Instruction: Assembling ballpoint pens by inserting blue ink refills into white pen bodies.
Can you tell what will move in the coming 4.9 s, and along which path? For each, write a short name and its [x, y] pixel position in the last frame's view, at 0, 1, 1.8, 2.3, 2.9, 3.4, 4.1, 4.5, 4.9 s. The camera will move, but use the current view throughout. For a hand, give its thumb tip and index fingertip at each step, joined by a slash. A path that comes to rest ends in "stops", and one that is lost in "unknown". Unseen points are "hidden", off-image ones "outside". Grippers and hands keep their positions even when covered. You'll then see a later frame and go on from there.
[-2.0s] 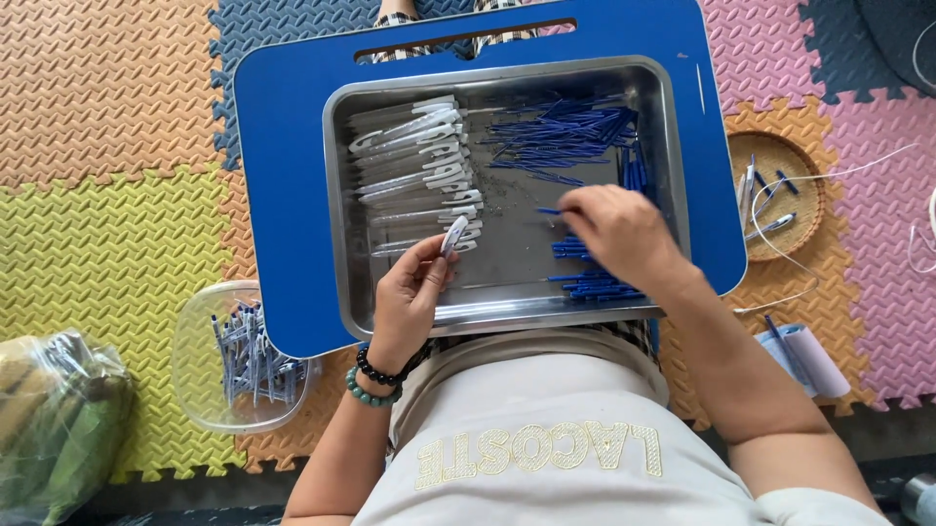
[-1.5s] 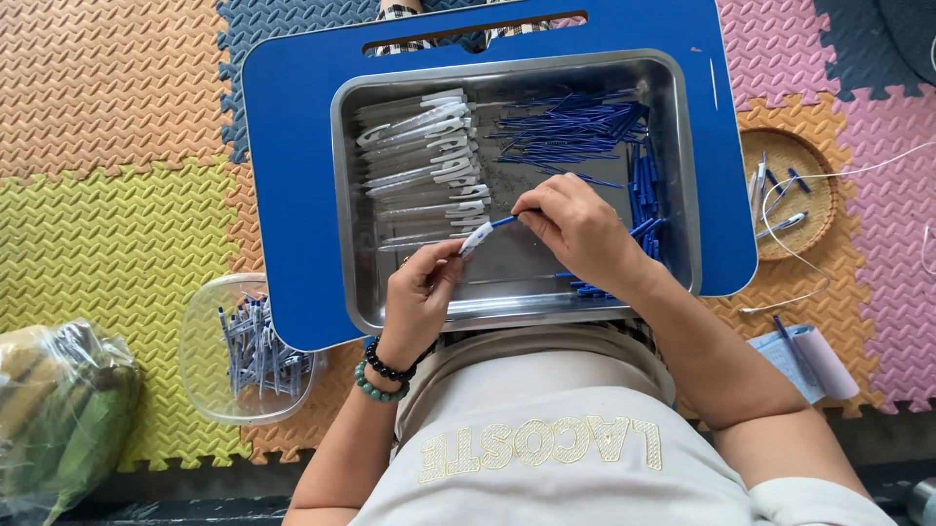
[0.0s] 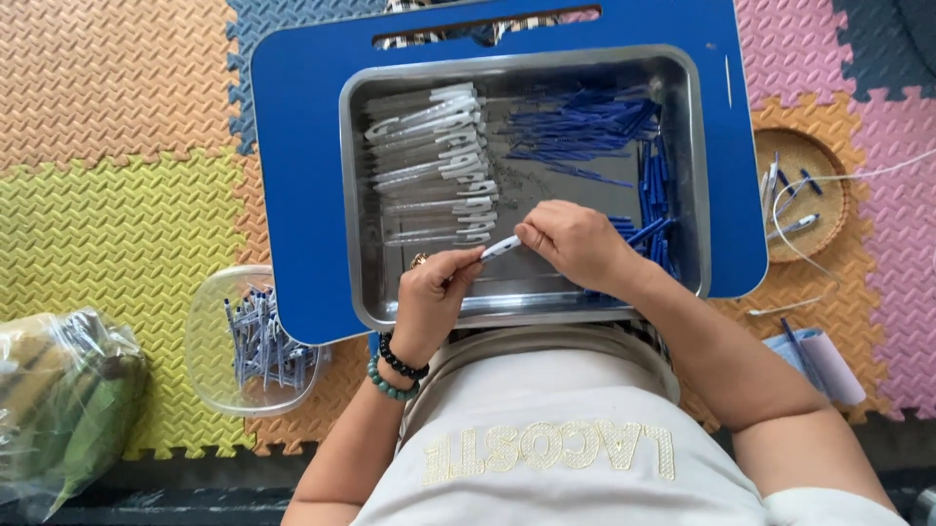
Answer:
white pen body: [488, 254] [460, 245] hidden hidden hidden hidden hidden hidden hidden
thin blue ink refill: hidden hidden hidden [566, 198] [565, 179] [566, 177] [590, 178] [546, 183] [520, 206]
left hand: [477, 265]/[484, 251] [453, 266]/[458, 238] [271, 236]/[250, 226] [437, 250]/[439, 231] [454, 261]/[449, 252] [447, 247]/[456, 222] [447, 248]/[451, 216] [458, 254]/[464, 220] [463, 256]/[469, 222]
right hand: [515, 228]/[534, 244] [556, 204]/[541, 223] [624, 152]/[624, 148] [593, 192]/[592, 186] [591, 179]/[590, 177] [592, 174]/[587, 172] [631, 157]/[616, 164] [584, 158]/[570, 164] [546, 180]/[538, 182]

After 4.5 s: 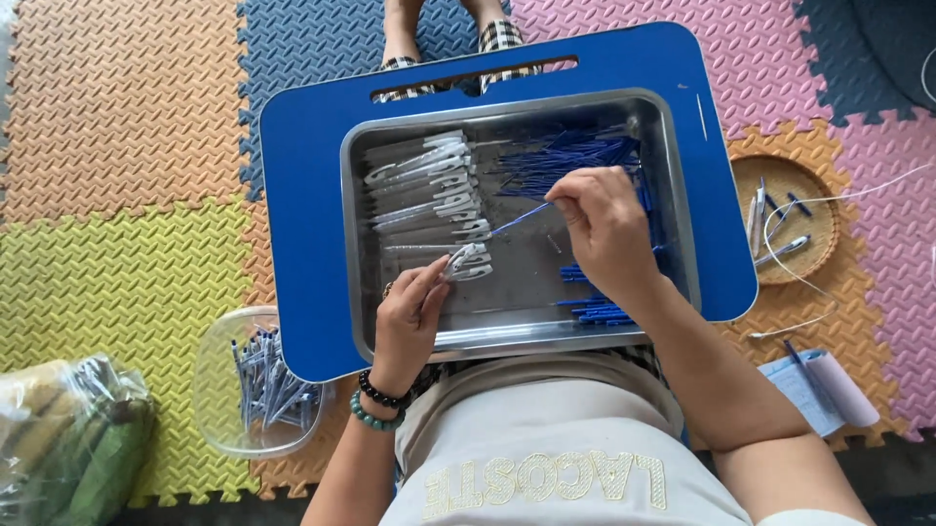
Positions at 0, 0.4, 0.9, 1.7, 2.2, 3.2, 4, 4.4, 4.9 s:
white pen body: [449, 267] [453, 272] [438, 276] [455, 278] [457, 278] [429, 256] [418, 257] [418, 253] [493, 262]
thin blue ink refill: [524, 218] [501, 239] hidden hidden hidden hidden hidden hidden [509, 263]
left hand: [446, 286]/[450, 253] [450, 287]/[455, 255] [439, 287]/[442, 256] [450, 292]/[456, 266] [454, 293]/[460, 267] [430, 280]/[425, 248] [416, 275]/[413, 240] [414, 270]/[416, 237] [459, 257]/[477, 260]
right hand: [557, 193]/[544, 199] [524, 214]/[517, 216] [564, 230]/[567, 227] [559, 234]/[560, 229] [557, 243]/[563, 240] [588, 228]/[588, 218] [568, 235]/[566, 229] [547, 264]/[527, 235] [589, 236]/[593, 227]

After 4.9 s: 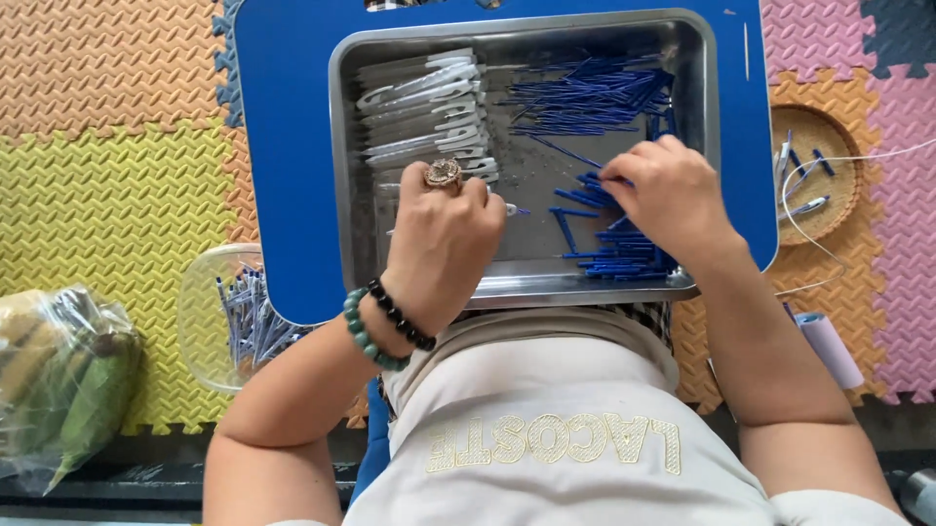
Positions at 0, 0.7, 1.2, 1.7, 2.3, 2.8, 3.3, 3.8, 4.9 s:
white pen body: [505, 209] [470, 224] [484, 227] [449, 208] [466, 215] [469, 222] [468, 214] [469, 215] [489, 229]
thin blue ink refill: [522, 212] [525, 188] [527, 191] [528, 194] [535, 184] hidden hidden hidden hidden
short blue pen plunger: hidden hidden hidden hidden hidden hidden [555, 216] [548, 221] [530, 160]
small metal spring: hidden [530, 182] [516, 199] hidden hidden hidden hidden hidden hidden
left hand: [468, 202]/[488, 207] [455, 240]/[471, 215] [462, 247]/[482, 223] [443, 233]/[456, 210] [453, 237]/[467, 214] [455, 241]/[472, 217] [460, 236]/[469, 211] [461, 239]/[471, 214] [475, 251]/[488, 219]
right hand: [607, 186]/[612, 177] [539, 177]/[531, 171] [526, 193]/[516, 190] [545, 192]/[547, 181] [569, 175]/[561, 174] [534, 181]/[499, 174] [555, 207]/[561, 203] [551, 219]/[554, 211] [524, 185]/[526, 127]

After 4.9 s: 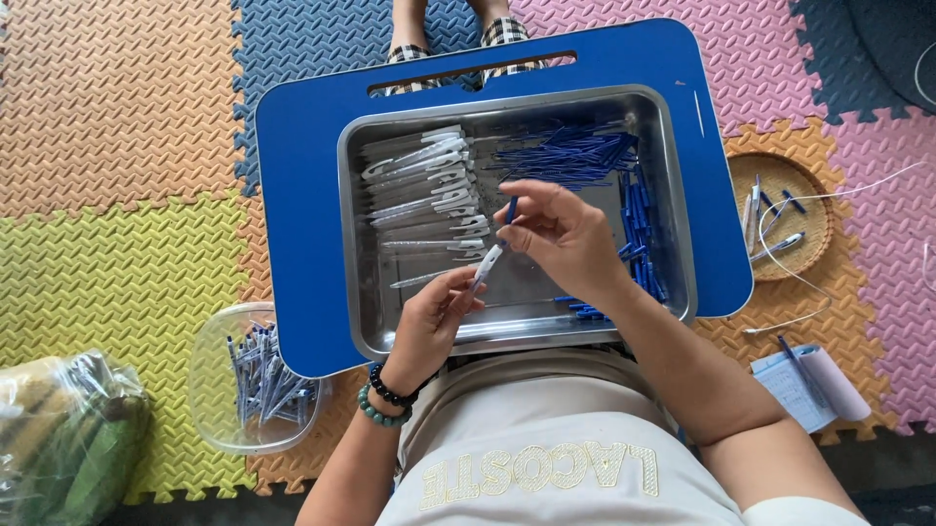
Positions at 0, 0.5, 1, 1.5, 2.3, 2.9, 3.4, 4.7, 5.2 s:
white pen body: [431, 276] [431, 276] [431, 276] [431, 276] [431, 276] [431, 276] [431, 276] [431, 276] [455, 275]
short blue pen plunger: [510, 212] [520, 214] [518, 222] [510, 229] [525, 246] hidden hidden hidden hidden
left hand: [469, 295]/[479, 266] [467, 296]/[479, 269] [470, 296]/[480, 268] [460, 284]/[471, 267] [457, 276]/[472, 261] [461, 287]/[482, 269] [461, 297]/[486, 278] [265, 278]/[264, 256] [435, 281]/[440, 263]
right hand: [507, 234]/[504, 184] [509, 233]/[515, 192] [521, 224]/[524, 194] [525, 221]/[518, 210] [526, 240]/[520, 232] [534, 241]/[541, 264] [539, 233]/[563, 291] [525, 235]/[532, 227] [535, 240]/[527, 231]

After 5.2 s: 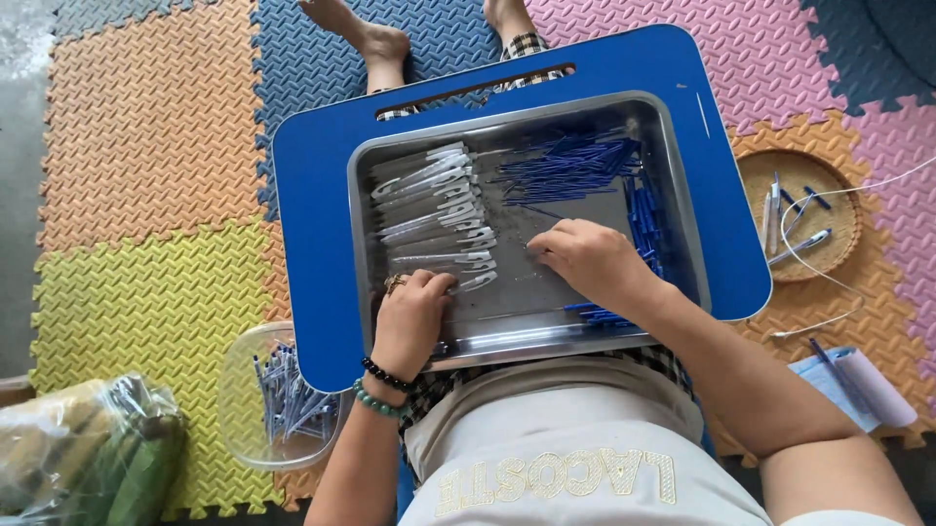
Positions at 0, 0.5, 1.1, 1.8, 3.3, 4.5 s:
white pen body: [459, 288] [492, 286] [494, 288] [493, 286] [484, 274] [479, 282]
thin blue ink refill: hidden hidden hidden hidden [578, 218] [499, 252]
left hand: [449, 298]/[453, 281] [479, 303]/[491, 287] [482, 307]/[493, 291] [482, 306]/[493, 288] [477, 298]/[482, 280] [474, 297]/[485, 278]
right hand: [544, 254]/[535, 246] [517, 260]/[517, 245] [522, 266]/[524, 251] [523, 258]/[524, 246] [610, 219]/[615, 215] [563, 287]/[560, 291]

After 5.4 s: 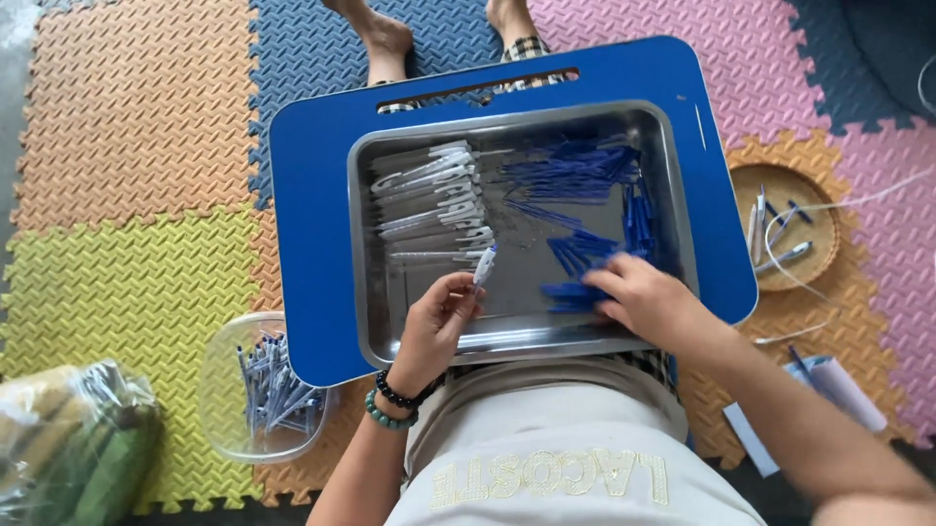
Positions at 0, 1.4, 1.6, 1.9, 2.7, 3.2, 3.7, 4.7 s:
white pen body: [480, 278] [483, 278] [478, 282] [484, 285] [488, 281] [497, 286] stops
thin blue ink refill: [493, 248] hidden [492, 239] [527, 226] [635, 187] [583, 210] [537, 247] hidden
short blue pen plunger: hidden [513, 242] [534, 219] [514, 228] [714, 148] [650, 162] [551, 217] [526, 239]
bunch of blue pen plungers: [579, 294] [562, 236] [562, 236] [562, 236] [562, 236] [562, 236] [562, 236] hidden
left hand: [471, 295]/[478, 281] [472, 299]/[482, 282] [471, 298]/[480, 280] [475, 300]/[486, 283] [485, 288]/[498, 276] [484, 314]/[492, 276] [490, 308]/[499, 279] [486, 308]/[493, 287]
right hand: [601, 309]/[587, 276] [518, 251]/[508, 232] [527, 236]/[528, 215] [509, 243]/[514, 224] [692, 158]/[720, 145] [631, 173]/[654, 157] [553, 228]/[560, 209] [530, 242]/[533, 217]

